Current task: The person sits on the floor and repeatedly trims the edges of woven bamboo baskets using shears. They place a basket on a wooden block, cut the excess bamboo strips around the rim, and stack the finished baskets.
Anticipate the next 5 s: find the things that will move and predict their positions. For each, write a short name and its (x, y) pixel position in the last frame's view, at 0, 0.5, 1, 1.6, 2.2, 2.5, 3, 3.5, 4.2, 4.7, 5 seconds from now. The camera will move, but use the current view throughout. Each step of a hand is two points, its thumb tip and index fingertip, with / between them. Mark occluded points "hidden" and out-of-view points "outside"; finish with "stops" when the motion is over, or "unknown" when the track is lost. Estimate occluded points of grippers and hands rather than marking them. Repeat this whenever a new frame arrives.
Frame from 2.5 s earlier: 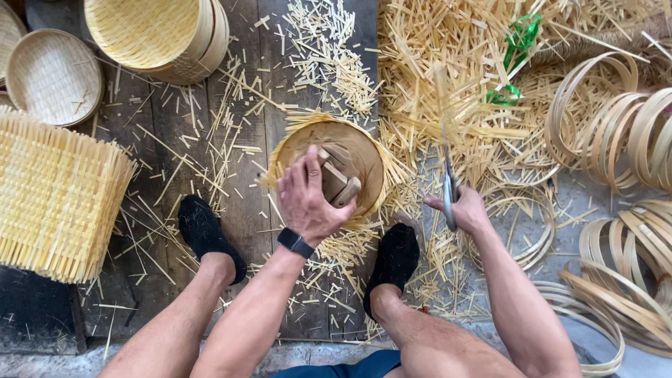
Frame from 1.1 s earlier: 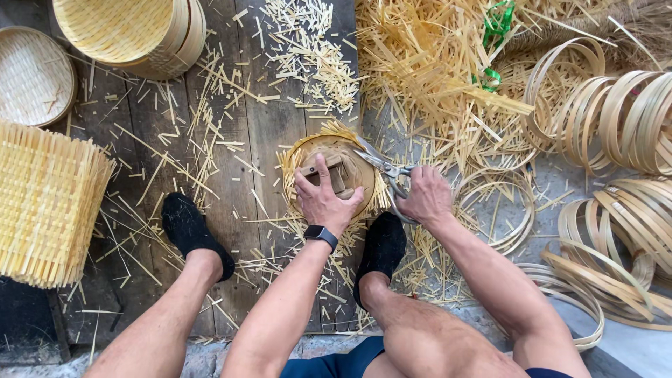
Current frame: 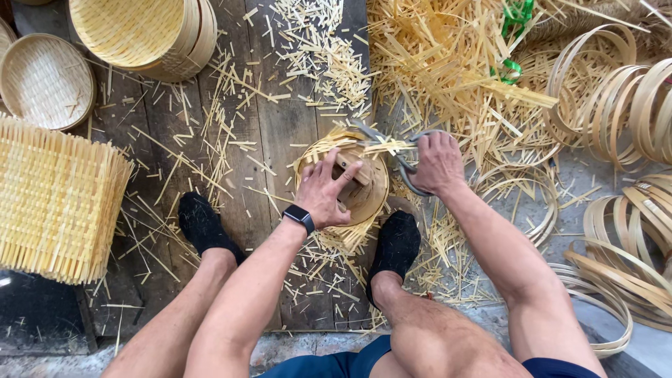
metal shears: (399, 152) (399, 161) (393, 154) (402, 158) (410, 161) (394, 153) (388, 148) (390, 147) (403, 155) (391, 151) (400, 158)
left hand: (343, 213)/(359, 161) (375, 180)/(334, 149) (374, 193)/(349, 149) (366, 201)/(346, 149) (357, 201)/(327, 147) (357, 201)/(331, 150) (369, 196)/(343, 146) (355, 215)/(364, 164) (368, 192)/(344, 151) (360, 211)/(363, 169) (351, 216)/(363, 176)
right hand: (405, 164)/(425, 146) (409, 181)/(431, 162) (413, 165)/(427, 152) (427, 153)/(433, 151) (418, 171)/(424, 168) (407, 170)/(429, 147) (399, 162)/(421, 147) (402, 157)/(420, 148) (414, 156)/(427, 146) (408, 161)/(426, 145) (411, 161)/(430, 146)

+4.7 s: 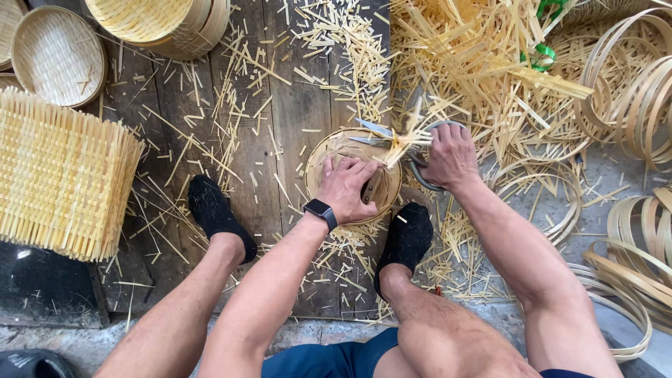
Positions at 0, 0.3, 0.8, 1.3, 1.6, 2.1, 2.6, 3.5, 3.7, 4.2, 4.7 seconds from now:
metal shears: (407, 145) (417, 153) (450, 115) (460, 127) stops
round wooden block with handle: (359, 176) (357, 177) (354, 176) (351, 190) (351, 190) (351, 187) (348, 173) (393, 165) (424, 168) (449, 172) (437, 177)
round woven bamboo basket: (353, 176) (349, 177) (350, 178) (350, 190) (350, 187) (353, 186) (349, 173) (371, 156) (352, 171) (347, 185) (347, 185)
left hand: (372, 206)/(377, 162) (363, 210)/(377, 170) (367, 199)/(385, 168) (363, 143)/(356, 138) (356, 134)/(351, 130) (314, 177)/(306, 171) (325, 202)/(330, 202) (345, 182)/(342, 151) (303, 156)/(316, 156) (282, 147)/(287, 148) (264, 161)/(261, 171)
right hand: (424, 156)/(444, 141) (427, 156)/(447, 141) (443, 147)/(469, 139) (388, 177)/(391, 178) (389, 179)/(395, 174) (396, 187)/(396, 185) (383, 194)/(381, 198) (385, 194)/(390, 179) (440, 192)/(427, 178) (468, 196)/(447, 189) (454, 199)/(436, 197)

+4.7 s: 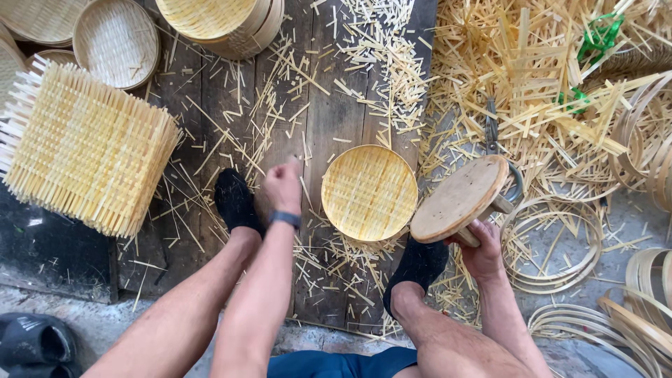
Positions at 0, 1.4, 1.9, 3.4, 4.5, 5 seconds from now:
round wooden block with handle: (460, 198) (494, 183) (465, 171) (360, 156) (360, 156) hidden
round woven bamboo basket: (369, 193) outside outside stops
woven bamboo mat: (91, 146) (91, 146) (91, 146) (98, 155) (127, 109) (362, 154)
left hand: (291, 161)/(288, 170) (213, 24)/(223, 10) (262, 43)/(235, 12) (146, 157)/(147, 150) (26, 143)/(41, 147) (314, 152)/(290, 129)
right hand: (476, 222)/(457, 218) (510, 208)/(492, 199) (479, 198)/(464, 178) (415, 194)/(406, 194) (425, 187)/(415, 185) (406, 163)/(415, 154)

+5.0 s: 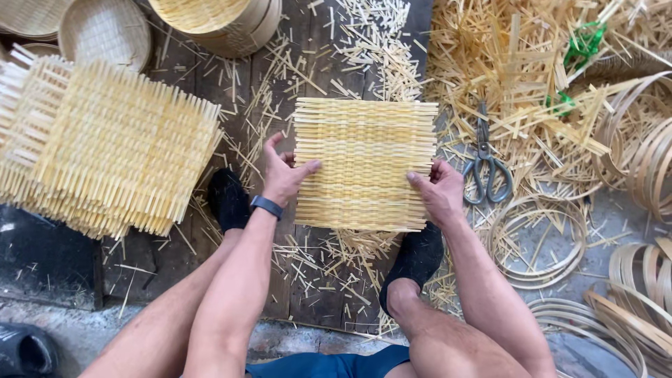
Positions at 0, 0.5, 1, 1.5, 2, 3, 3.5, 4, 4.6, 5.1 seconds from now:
woven bamboo mat: (364, 164) (368, 155) (378, 161) (378, 161) (378, 161) (378, 161) (378, 161) (378, 161) (404, 162) (395, 169)
thin bamboo hoop: hidden hidden (565, 235) (510, 180) (411, 187) (374, 166) (380, 170) (378, 170) (400, 167) (392, 177)
left hand: (316, 162)/(292, 140) (318, 156)/(294, 133) (279, 139)/(255, 120) (419, 116)/(439, 115) (325, 110)/(334, 139) (327, 162)/(321, 154) (335, 162)/(330, 156) (337, 160)/(331, 156) (400, 123)/(399, 118) (401, 120)/(399, 114)
right hand: (406, 173)/(414, 164) (442, 177)/(454, 171) (520, 249)/(525, 250) (641, 163)/(622, 172) (518, 120)/(486, 148) (423, 163)/(429, 156) (429, 166)/(437, 160) (435, 162)/(439, 160) (359, 213)/(363, 188) (392, 182)/(387, 157)

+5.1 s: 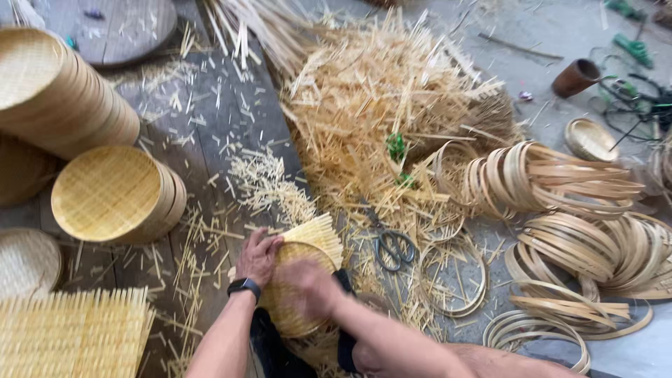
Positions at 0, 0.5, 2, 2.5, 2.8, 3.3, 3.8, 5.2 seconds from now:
metal shears: (386, 239) (386, 239) (386, 239) (380, 255) (382, 273) (376, 292) (355, 277) (348, 282)
round wooden block with handle: hidden hidden (301, 259) (293, 311) (291, 296) (299, 305) (307, 307) (309, 317)
woven bamboo mat: (294, 278) (293, 305) (318, 273) (288, 313) (283, 300) (294, 306) (302, 310) (304, 318)
thin bamboo hoop: (296, 286) (294, 306) (317, 275) hidden hidden hidden hidden hidden
left hand: (281, 240)/(279, 236) (280, 253)/(274, 268) (303, 297)/(293, 285) (304, 340)/(271, 302) (315, 323)/(286, 280) (326, 323)/(276, 290) (319, 325)/(293, 286) (322, 337)/(287, 288)
right hand: (294, 290)/(279, 273) (294, 254)/(298, 256) (426, 224)/(442, 234) (387, 281)/(397, 261) (386, 304)/(395, 297) (372, 310)/(385, 287) (366, 282)/(375, 268) (363, 284)/(376, 276)

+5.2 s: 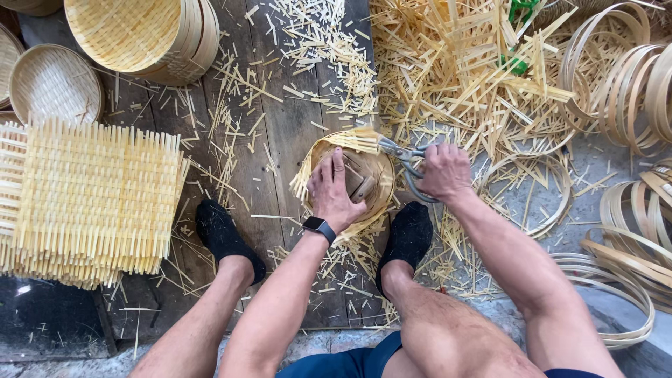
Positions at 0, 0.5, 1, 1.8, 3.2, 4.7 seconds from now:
metal shears: (404, 158) (419, 157) (404, 155) (404, 157) (388, 156) (456, 133)
round wooden block with handle: (352, 181) (353, 184) (343, 181) (343, 186) (340, 187) (347, 196)
left hand: (361, 202)/(336, 146) (346, 214)/(361, 155) (360, 193)/(321, 149) (333, 204)/(354, 160) (356, 215)/(351, 160) (362, 151)/(355, 147)
right hand: (420, 164)/(438, 160) (431, 157)/(443, 154) (420, 164)/(439, 149) (416, 160)/(434, 149) (413, 166)/(422, 149) (383, 179)/(388, 182)

